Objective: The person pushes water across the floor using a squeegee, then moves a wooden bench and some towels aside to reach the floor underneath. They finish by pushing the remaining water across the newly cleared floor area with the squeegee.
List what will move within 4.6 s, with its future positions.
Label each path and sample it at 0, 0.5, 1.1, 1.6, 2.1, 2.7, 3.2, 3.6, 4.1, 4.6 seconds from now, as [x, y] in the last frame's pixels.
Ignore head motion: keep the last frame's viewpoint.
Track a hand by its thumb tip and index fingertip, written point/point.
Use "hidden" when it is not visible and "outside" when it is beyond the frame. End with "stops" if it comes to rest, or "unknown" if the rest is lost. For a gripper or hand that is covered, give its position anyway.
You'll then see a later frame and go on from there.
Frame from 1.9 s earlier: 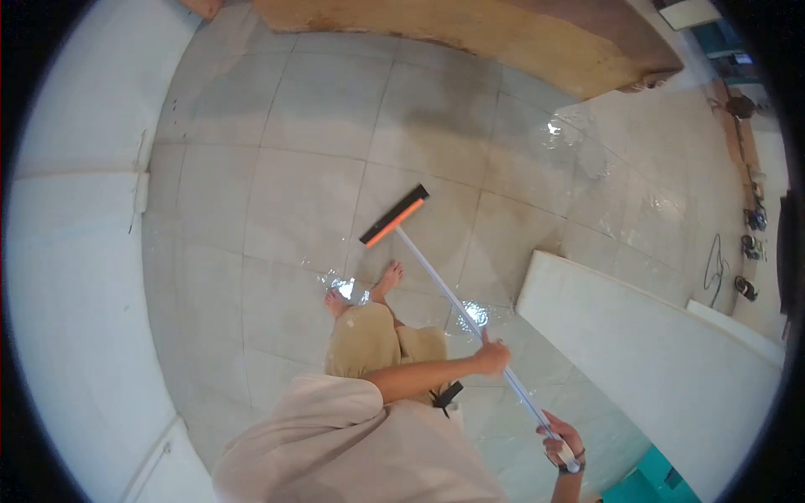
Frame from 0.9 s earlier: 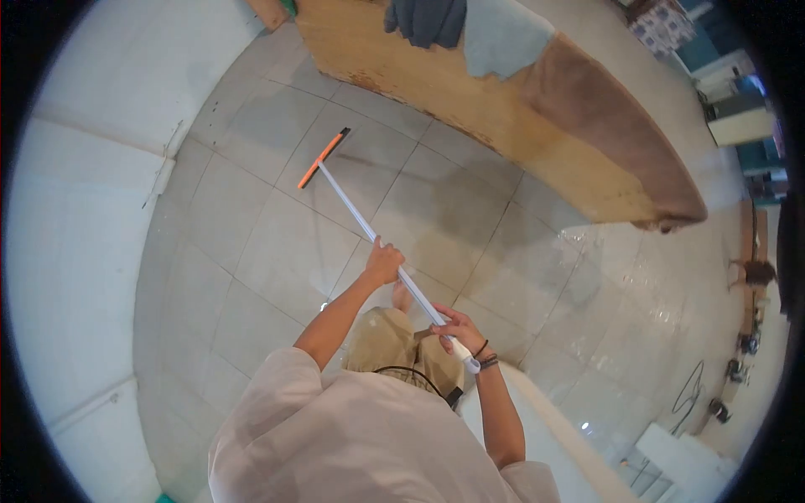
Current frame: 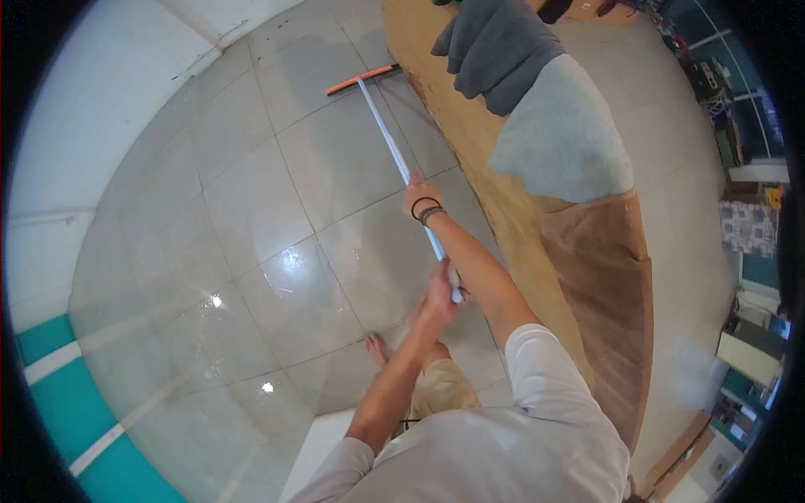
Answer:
long-handled squeegee with orange and black head: [398, 161] [430, 240] [440, 419] [464, 380] [476, 429] [441, 477] [429, 491] [424, 482] [410, 466] [394, 446]
left hand: [450, 256]/[463, 262] [480, 359]/[489, 365] outside [474, 463]/[485, 459] [471, 497]/[478, 502] outside outside outside outside outside
right hand: [411, 194]/[419, 179] [442, 259]/[445, 252] [435, 450]/[444, 443] [453, 376]/[462, 369] [462, 416]/[469, 408] [427, 495]/[435, 490] [594, 451]/[599, 445] [637, 382]/[649, 364] [636, 390]/[644, 382] [634, 388]/[642, 381]

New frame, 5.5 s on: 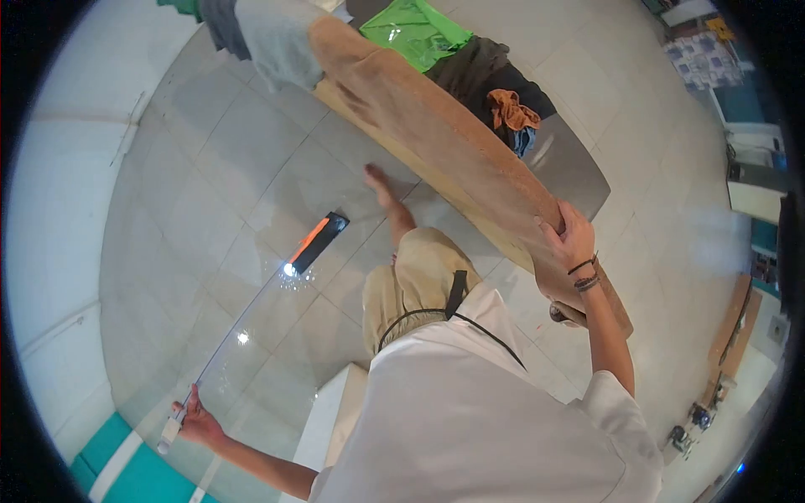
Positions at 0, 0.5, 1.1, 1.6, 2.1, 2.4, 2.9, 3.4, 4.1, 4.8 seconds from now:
long-handled squeegee with orange and black head: [239, 322] [242, 294] [242, 300] [237, 285] [239, 278] [236, 292] [239, 292] [235, 300] [224, 316] [215, 324]
left hand: [169, 412]/[179, 402] [135, 362]/[146, 352] [140, 375]/[152, 362] [127, 346]/[137, 337] [124, 337]/[136, 332] [135, 358]/[142, 347] [138, 356]/[147, 347] [143, 364]/[152, 356] [145, 377]/[157, 364] [163, 393]/[169, 380]
right hand: [545, 220]/[555, 203] [562, 234]/[573, 213] [553, 229]/[563, 205] [549, 231]/[560, 208] [546, 230]/[558, 208] [547, 230]/[558, 208] [545, 227]/[556, 206] [546, 227]/[555, 207] [543, 220]/[554, 202] [512, 199]/[530, 190]

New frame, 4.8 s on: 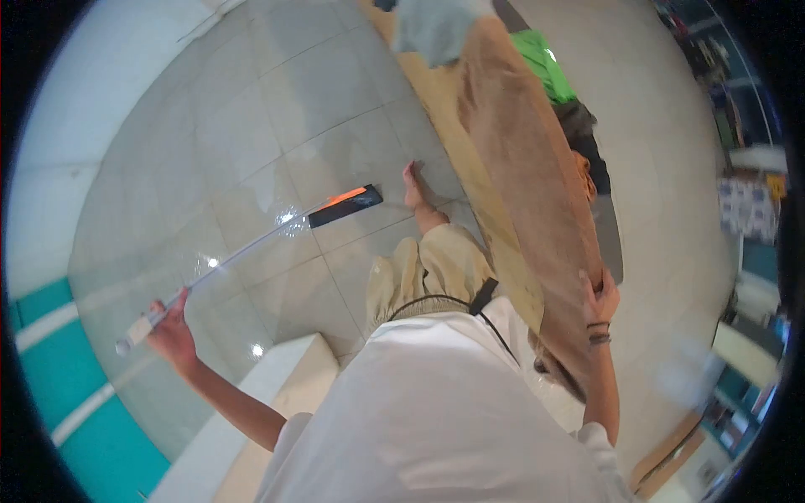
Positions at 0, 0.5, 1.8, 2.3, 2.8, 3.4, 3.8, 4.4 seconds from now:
long-handled squeegee with orange and black head: [233, 258] [251, 283] [196, 260] [168, 278] [149, 273] [143, 191] [235, 189] [232, 291]
left hand: [141, 314]/[154, 303] [212, 372]/[222, 346] [157, 331]/[159, 329] [156, 326]/[157, 324] [146, 319]/[162, 311] [122, 279]/[141, 256] [166, 257]/[186, 229] [166, 354]/[181, 346]
right hand: [584, 269]/[597, 267] [575, 208]/[602, 194] [506, 70]/[526, 63] [513, 78]/[531, 72] [479, 97]/[493, 90] [269, 108]/[280, 110] [274, 152]/[275, 161] [255, 285]/[263, 283]

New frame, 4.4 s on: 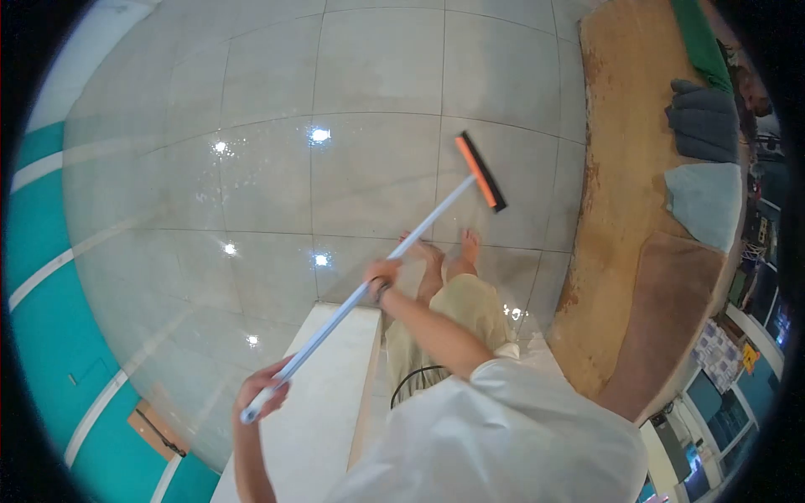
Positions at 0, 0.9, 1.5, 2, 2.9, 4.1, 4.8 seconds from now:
long-handled squeegee with orange and black head: [377, 277] [454, 281] [396, 288] [260, 308] [472, 200] [234, 280] [332, 158]
left hand: [278, 378]/[295, 356] [294, 346]/[332, 329] [208, 340]/[230, 350] [111, 458]/[122, 454] [362, 266]/[399, 262] [170, 426]/[180, 410] [248, 232]/[268, 233]
right hand: [376, 258]/[385, 259] [454, 256]/[454, 264] [388, 273]/[394, 273] [248, 291]/[260, 294] [487, 169]/[493, 173] [229, 291]/[244, 289] [361, 133]/[375, 136]

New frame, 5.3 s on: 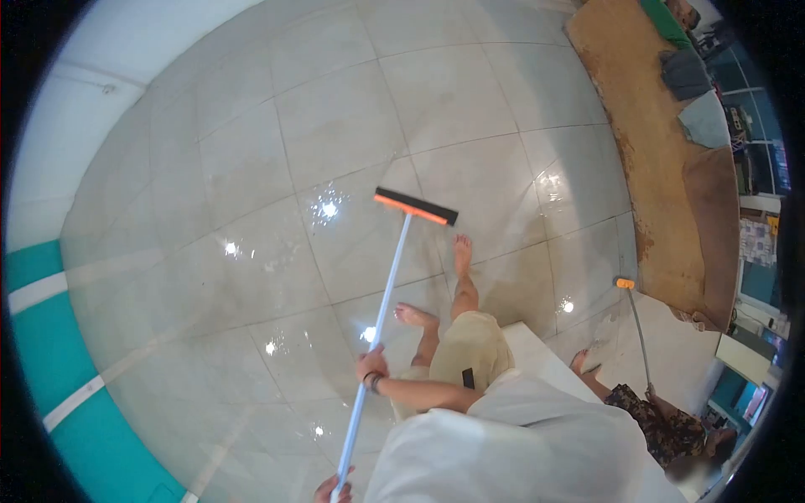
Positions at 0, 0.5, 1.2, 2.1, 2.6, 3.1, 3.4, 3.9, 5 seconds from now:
long-handled squeegee with orange and black head: [380, 321] [353, 340] [408, 174] [344, 329] [420, 174] [508, 68] [503, 47] [508, 50] [530, 63]
left hand: [337, 478]/[348, 471] [323, 500]/[337, 492] [381, 289]/[396, 294] [342, 502]/[352, 494] [267, 273]/[309, 240] outside outside outside outside
right hand: [365, 349]/[380, 345] [340, 382]/[354, 374] [404, 185]/[412, 186] [340, 357]/[349, 357] [423, 171]/[418, 181] [501, 104]/[501, 108] [501, 88]/[501, 90] [505, 93]/[504, 95] [517, 99]/[517, 101]

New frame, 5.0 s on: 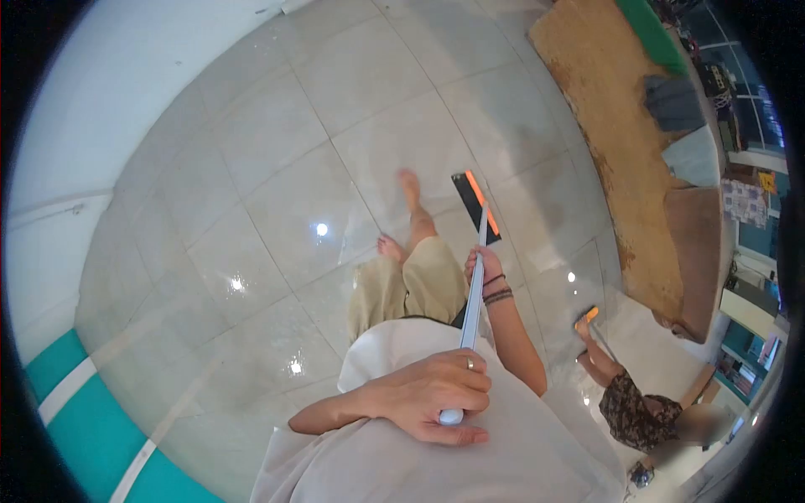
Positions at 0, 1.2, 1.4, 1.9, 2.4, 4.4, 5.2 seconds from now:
long-handled squeegee with orange and black head: [475, 294] [448, 276] [448, 247] [430, 262] hidden [334, 299] [336, 252]
left hand: [477, 427]/[456, 410] [369, 424]/[412, 404] [376, 369]/[409, 343] [417, 404]/[425, 389] unknown
right hand: [475, 241]/[475, 248] [464, 225]/[463, 231] [458, 207]/[455, 215] [420, 271]/[429, 272] unknown

